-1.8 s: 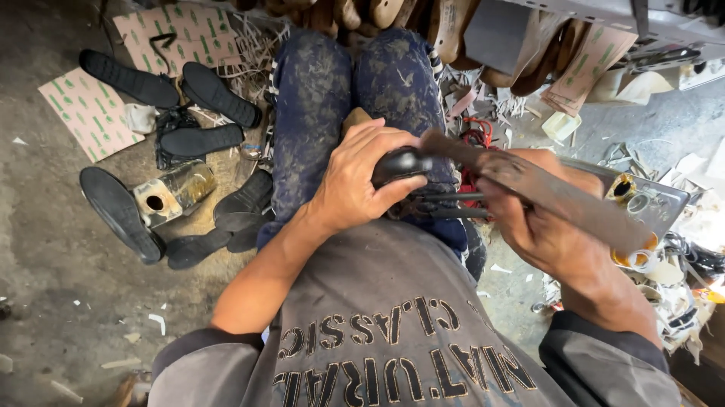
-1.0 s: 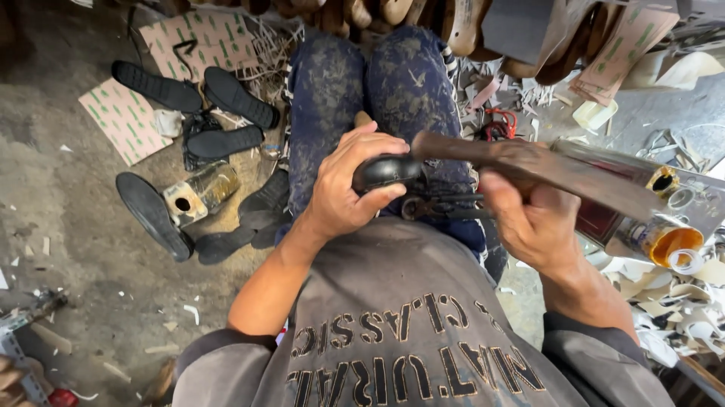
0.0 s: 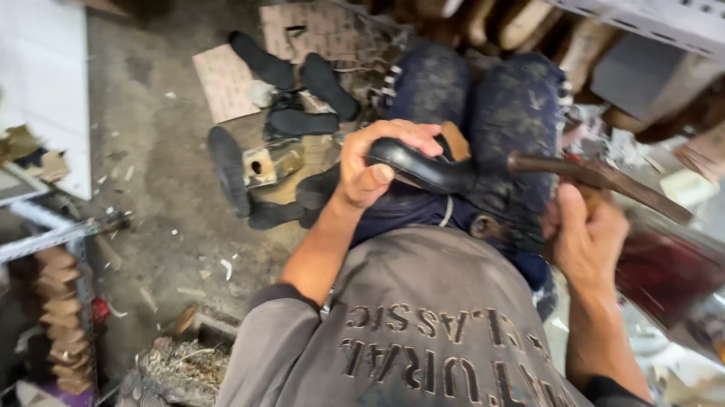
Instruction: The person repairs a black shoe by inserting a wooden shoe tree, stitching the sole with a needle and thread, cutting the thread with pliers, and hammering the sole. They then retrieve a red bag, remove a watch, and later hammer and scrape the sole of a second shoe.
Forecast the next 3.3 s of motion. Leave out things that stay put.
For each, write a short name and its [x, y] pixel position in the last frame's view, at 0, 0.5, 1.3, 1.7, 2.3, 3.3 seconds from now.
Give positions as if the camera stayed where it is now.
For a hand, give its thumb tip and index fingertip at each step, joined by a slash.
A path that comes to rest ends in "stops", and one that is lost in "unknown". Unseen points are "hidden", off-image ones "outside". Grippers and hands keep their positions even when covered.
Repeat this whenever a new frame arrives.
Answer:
cobbler's hammer with wooden handle: [591, 181] [547, 229] [614, 111] outside outside outside
black woven shoe on wooden last: [421, 165] [406, 168] [413, 185] [401, 179] [379, 161] [394, 149]
left hand: [391, 170]/[422, 144] [398, 183]/[423, 158] [367, 176]/[409, 155] [359, 145]/[417, 102] [326, 129]/[378, 98] [420, 180]/[364, 130]
right hand: [565, 185]/[552, 221] [497, 225]/[498, 202] [582, 119]/[610, 154] outside [544, 206]/[564, 200] [533, 214]/[538, 207]

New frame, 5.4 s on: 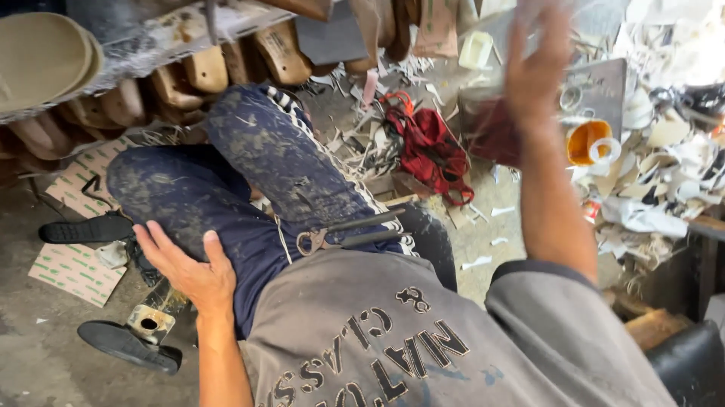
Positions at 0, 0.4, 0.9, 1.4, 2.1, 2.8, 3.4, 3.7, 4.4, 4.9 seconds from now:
red camouflage bag: [433, 153] [426, 146] [422, 143] [426, 150] [447, 154] [286, 256] [169, 322] [184, 290] [179, 273] [185, 269]
thin paper strip: hidden hidden hidden hidden hidden [283, 203] [283, 203] [283, 203] [226, 207] [251, 192]
left hand: [208, 234]/[151, 225] [211, 232]/[151, 224] [113, 338]/[77, 351] [168, 316]/[134, 302] [125, 267]/[136, 263] [267, 296]/[197, 270] [67, 275]/[74, 253] [103, 242]/[106, 229] [91, 242]/[82, 227] [81, 249]/[75, 230]
right hand: [524, 20]/[531, 20] [438, 178]/[438, 180] [426, 164]/[424, 160] [439, 191]/[455, 198] [467, 144]/[466, 151] [284, 266]/[289, 249] [192, 320]/[165, 285] [195, 209]/[187, 191] [272, 234]/[263, 216] [305, 235]/[303, 218]

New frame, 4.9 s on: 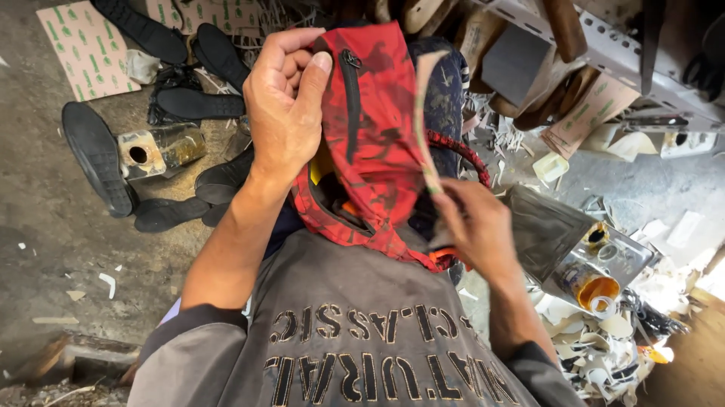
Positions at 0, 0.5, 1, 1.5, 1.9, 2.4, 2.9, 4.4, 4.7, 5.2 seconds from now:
red camouflage bag: [365, 147] [359, 131] [369, 155] [342, 145] [322, 136] [315, 145] [321, 154] [377, 143] stops
thin paper strip: [421, 130] [571, 221] hidden hidden hidden hidden hidden hidden hidden hidden
black wristwatch: hidden hidden hidden hidden hidden hidden hidden [424, 171] [406, 168] [388, 164]
left hand: [323, 57]/[322, 36] [312, 44]/[313, 33] [345, 41]/[347, 38] [352, 19]/[333, 27] outside/[269, 0] [284, 118]/[294, 90] [356, 122]/[372, 79] [429, 213]/[416, 129] [414, 202]/[399, 141] [390, 125]/[418, 95]
right hand: [437, 198]/[439, 184] [571, 236]/[582, 257] [389, 62]/[385, 31] [375, 61]/[388, 70] [369, 268]/[381, 276] [361, 156]/[347, 139] [374, 164]/[368, 157] [458, 149]/[438, 125] [439, 146]/[415, 131] [414, 172]/[392, 169]

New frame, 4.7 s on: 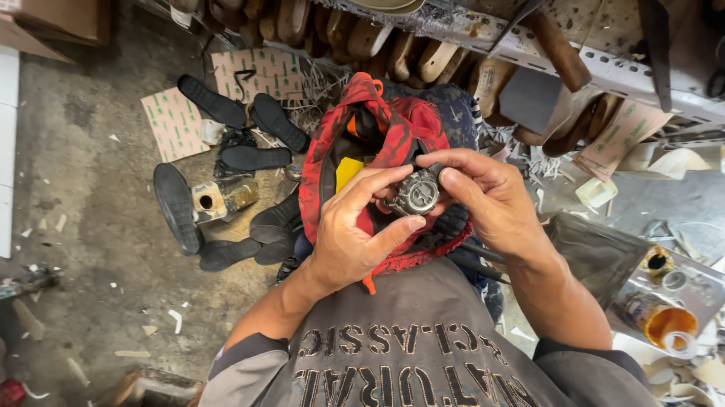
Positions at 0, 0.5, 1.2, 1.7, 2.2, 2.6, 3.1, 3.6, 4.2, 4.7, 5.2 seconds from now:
red camouflage bag: [368, 158] [368, 158] [368, 158] [368, 158] [368, 158] [423, 160] [387, 162] [393, 161] [391, 170] [387, 174] [366, 185]
black wristwatch: [419, 192] [404, 190] [409, 193] [408, 190] [403, 195] [612, 18] outside outside outside outside hidden
left hand: [424, 219]/[408, 168] [397, 155]/[419, 131] [426, 156]/[452, 132] [424, 152]/[451, 129] [428, 154]/[457, 132] [343, 95]/[360, 70] [308, 110]/[321, 97] [331, 109]/[335, 91] [334, 124]/[333, 103] [377, 223]/[360, 155] [331, 249]/[313, 234]
right hand: [445, 172]/[426, 161] [430, 196]/[411, 196] [425, 215]/[409, 214] [421, 212]/[406, 212] [421, 202]/[417, 179] [632, 45]/[633, 16] outside outside outside [603, 119]/[606, 102] [449, 186]/[445, 176]

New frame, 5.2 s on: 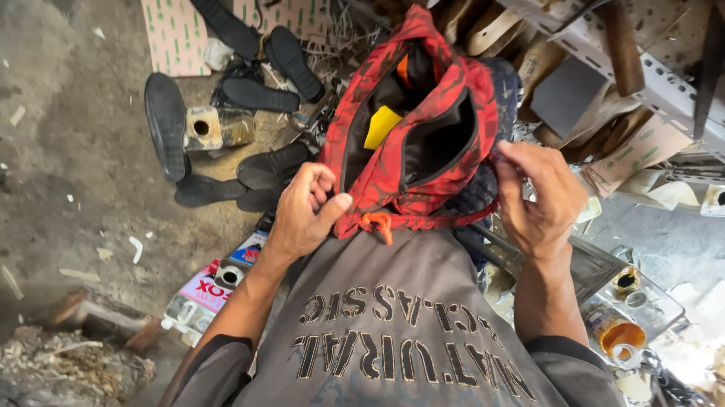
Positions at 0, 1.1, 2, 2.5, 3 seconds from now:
red camouflage bag: [413, 136] [410, 139] [588, 294] [559, 237] [494, 191]
left hand: [350, 199]/[331, 181] [390, 230]/[366, 238] [417, 165]/[414, 97] [404, 109]/[396, 73] [410, 127]/[402, 90]
right hand: [500, 156]/[501, 143] [489, 108]/[484, 103] outside [612, 245]/[597, 225] [537, 229]/[540, 219]

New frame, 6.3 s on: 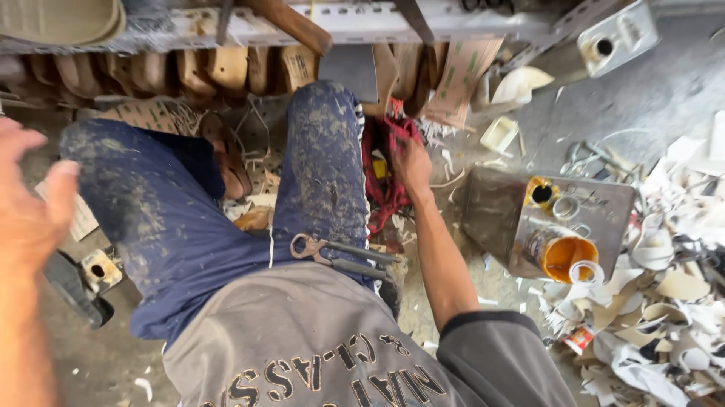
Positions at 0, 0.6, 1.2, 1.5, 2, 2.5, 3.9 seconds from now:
red camouflage bag: [387, 170] [353, 161] stops
black shoe with bare pale underside: hidden hidden hidden hidden hidden outside [17, 187]
left hand: [79, 163]/[55, 155] [174, 171]/[177, 169] [153, 163]/[161, 161] [140, 161]/[151, 156] [154, 166]/[162, 156] [160, 164]/[169, 155] outside
right hand: [398, 151]/[401, 144] [368, 163]/[372, 157] [201, 140]/[189, 99] [198, 136]/[187, 96] outside outside [174, 202]/[172, 185]

